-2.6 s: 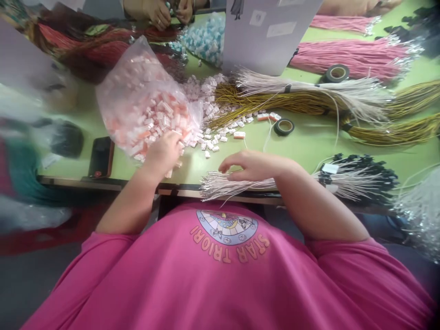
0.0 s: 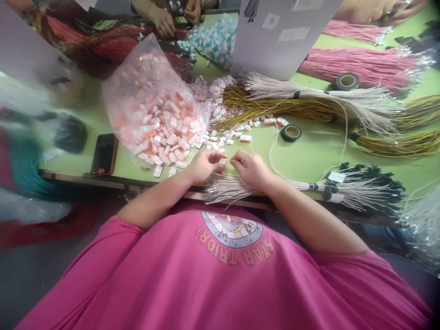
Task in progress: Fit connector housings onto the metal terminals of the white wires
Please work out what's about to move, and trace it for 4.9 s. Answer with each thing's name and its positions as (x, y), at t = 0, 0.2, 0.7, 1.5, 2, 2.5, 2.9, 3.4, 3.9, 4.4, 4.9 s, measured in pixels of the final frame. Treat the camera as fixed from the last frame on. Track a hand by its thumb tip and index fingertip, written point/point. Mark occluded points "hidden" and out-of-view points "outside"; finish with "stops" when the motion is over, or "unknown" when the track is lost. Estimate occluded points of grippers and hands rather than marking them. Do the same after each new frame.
white and orange connector housing: (223, 162) (246, 139) (283, 123) stops
white and orange connector housing: hidden hidden hidden (222, 162) (225, 165) (285, 133) stops
white and orange connector housing: hidden hidden hidden hidden hidden hidden hidden (192, 145) (218, 159) (221, 159) (222, 164)
left hand: (229, 168)/(228, 160) (202, 155)/(208, 147) (186, 146)/(188, 144) (232, 165)/(229, 160) (228, 169)/(229, 162) (185, 155)/(185, 153) (186, 152)/(187, 155) (197, 148)/(194, 143) (226, 164)/(223, 159) (226, 162)/(227, 152) (229, 166)/(225, 157)
right hand: (230, 162)/(231, 168) (260, 139)/(259, 144) (228, 172)/(229, 176) (236, 163)/(234, 166) (235, 162)/(234, 167) (243, 167)/(241, 170) (236, 169)/(235, 174) (234, 165)/(231, 169) (237, 162)/(235, 167) stops

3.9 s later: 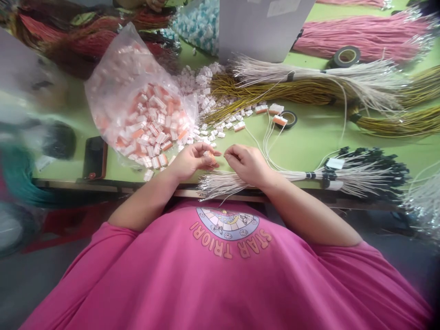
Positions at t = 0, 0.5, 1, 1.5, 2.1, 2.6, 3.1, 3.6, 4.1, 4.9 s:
white and orange connector housing: (208, 155) (211, 155) (213, 159) (216, 161) (244, 146) (271, 131) stops
white and orange connector housing: hidden hidden hidden hidden hidden (205, 157) (212, 160) (215, 163) (258, 120) (245, 124)
left hand: (216, 159)/(214, 154) (216, 157)/(217, 146) (220, 161)/(216, 152) (224, 167)/(222, 157) (175, 162)/(174, 156) (211, 161)/(212, 152) (217, 160)/(218, 155) (221, 167)/(223, 160) (163, 158)/(167, 155) (207, 148)/(210, 150)
right hand: (228, 156)/(226, 162) (230, 158)/(225, 161) (229, 156)/(225, 160) (224, 159)/(222, 163) (269, 132)/(270, 133) (227, 168)/(225, 169) (228, 158)/(224, 160) (223, 162)/(222, 164) (274, 130)/(273, 129) (224, 161)/(221, 163)

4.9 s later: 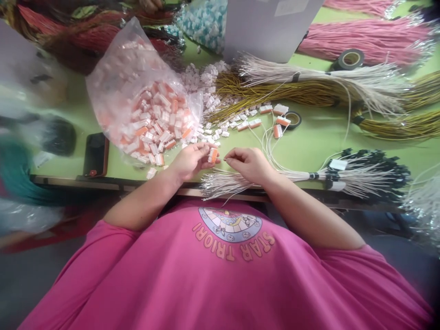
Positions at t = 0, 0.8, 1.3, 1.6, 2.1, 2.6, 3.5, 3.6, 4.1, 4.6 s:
white and orange connector housing: (213, 156) (218, 161) (270, 118) (264, 121) (264, 121) (264, 121) hidden hidden hidden hidden
white and orange connector housing: hidden hidden hidden hidden (216, 161) (216, 160) (252, 127) (267, 122) hidden hidden
left hand: (213, 147)/(215, 148) (226, 163)/(225, 159) unknown
right hand: (229, 160)/(225, 162) (225, 162)/(224, 165) (279, 131)/(277, 131) (223, 170)/(223, 174) (227, 165)/(223, 168) (229, 161)/(227, 164) (265, 131)/(263, 135) (272, 126)/(271, 129) (224, 157)/(224, 160) (227, 158)/(222, 161)

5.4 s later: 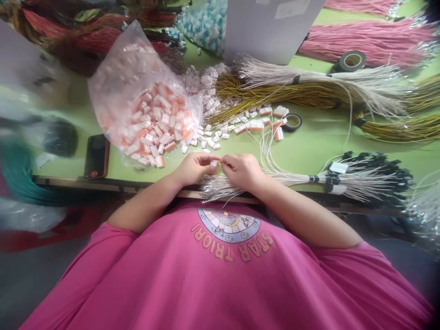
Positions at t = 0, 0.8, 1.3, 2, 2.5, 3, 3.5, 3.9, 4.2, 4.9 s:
white and orange connector housing: hidden hidden (205, 156) (214, 160) (218, 162) (217, 163) hidden hidden hidden hidden
white and orange connector housing: hidden hidden hidden hidden hidden hidden hidden (188, 150) (215, 162) (219, 164)
left hand: (220, 168)/(221, 160) (172, 148)/(175, 146) (209, 164)/(211, 150) (220, 162)/(220, 155) (224, 165)/(225, 159) (222, 168)/(223, 162) (170, 141)/(167, 132) (192, 151)/(194, 144) (220, 164)/(221, 157) (222, 169)/(225, 161)
right hand: (224, 162)/(223, 167) (238, 161)/(238, 164) (229, 170)/(226, 171) (230, 160)/(229, 164) (225, 163)/(226, 166) (224, 164)/(224, 168) (250, 151)/(247, 152) (226, 172)/(225, 175) (227, 163)/(226, 166) (227, 164)/(225, 168)

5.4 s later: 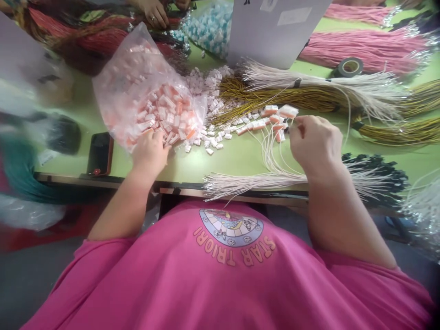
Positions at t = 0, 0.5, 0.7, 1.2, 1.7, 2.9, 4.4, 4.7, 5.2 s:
white and orange connector housing: (289, 111) (292, 124) (292, 124) (292, 124) (292, 124) hidden hidden hidden hidden
white and orange connector housing: hidden hidden (213, 158) (218, 161) (220, 164) hidden hidden hidden hidden
white and orange connector housing: hidden hidden hidden hidden hidden (198, 152) (217, 160) (218, 160) (219, 164)
left hand: (174, 147)/(172, 141) (192, 152)/(194, 148) (217, 163)/(218, 155) (224, 164)/(224, 158) (226, 170)/(226, 164) (201, 155)/(200, 151) (223, 164)/(221, 157) (224, 166)/(222, 158) (218, 164)/(219, 157)
right hand: (285, 131)/(282, 128) (231, 173)/(230, 178) (231, 170)/(229, 171) (231, 163)/(228, 167) (226, 165)/(225, 170) (230, 168)/(226, 168) (231, 161)/(229, 165) stops

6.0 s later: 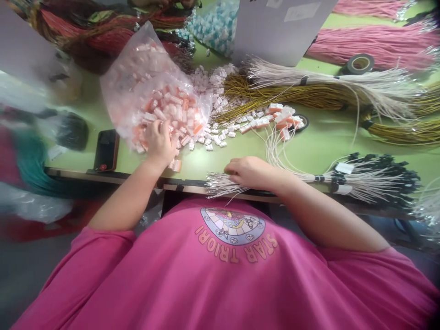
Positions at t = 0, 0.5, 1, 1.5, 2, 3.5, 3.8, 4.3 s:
white and orange connector housing: hidden hidden (226, 160) (225, 159) (224, 160) (223, 160) (226, 161) (295, 120)
left hand: (178, 136)/(172, 122) (192, 145)/(196, 142) (229, 157)/(228, 152) (231, 160)/(229, 155) (230, 163)/(228, 158) (229, 164)/(228, 159) (231, 165)/(230, 160) (185, 147)/(184, 138)
right hand: (233, 175)/(230, 178) (237, 169)/(232, 173) (235, 160)/(232, 163) (236, 160)/(234, 166) (236, 160)/(234, 167) (231, 161)/(230, 166) (232, 161)/(231, 167) (293, 126)/(296, 136)

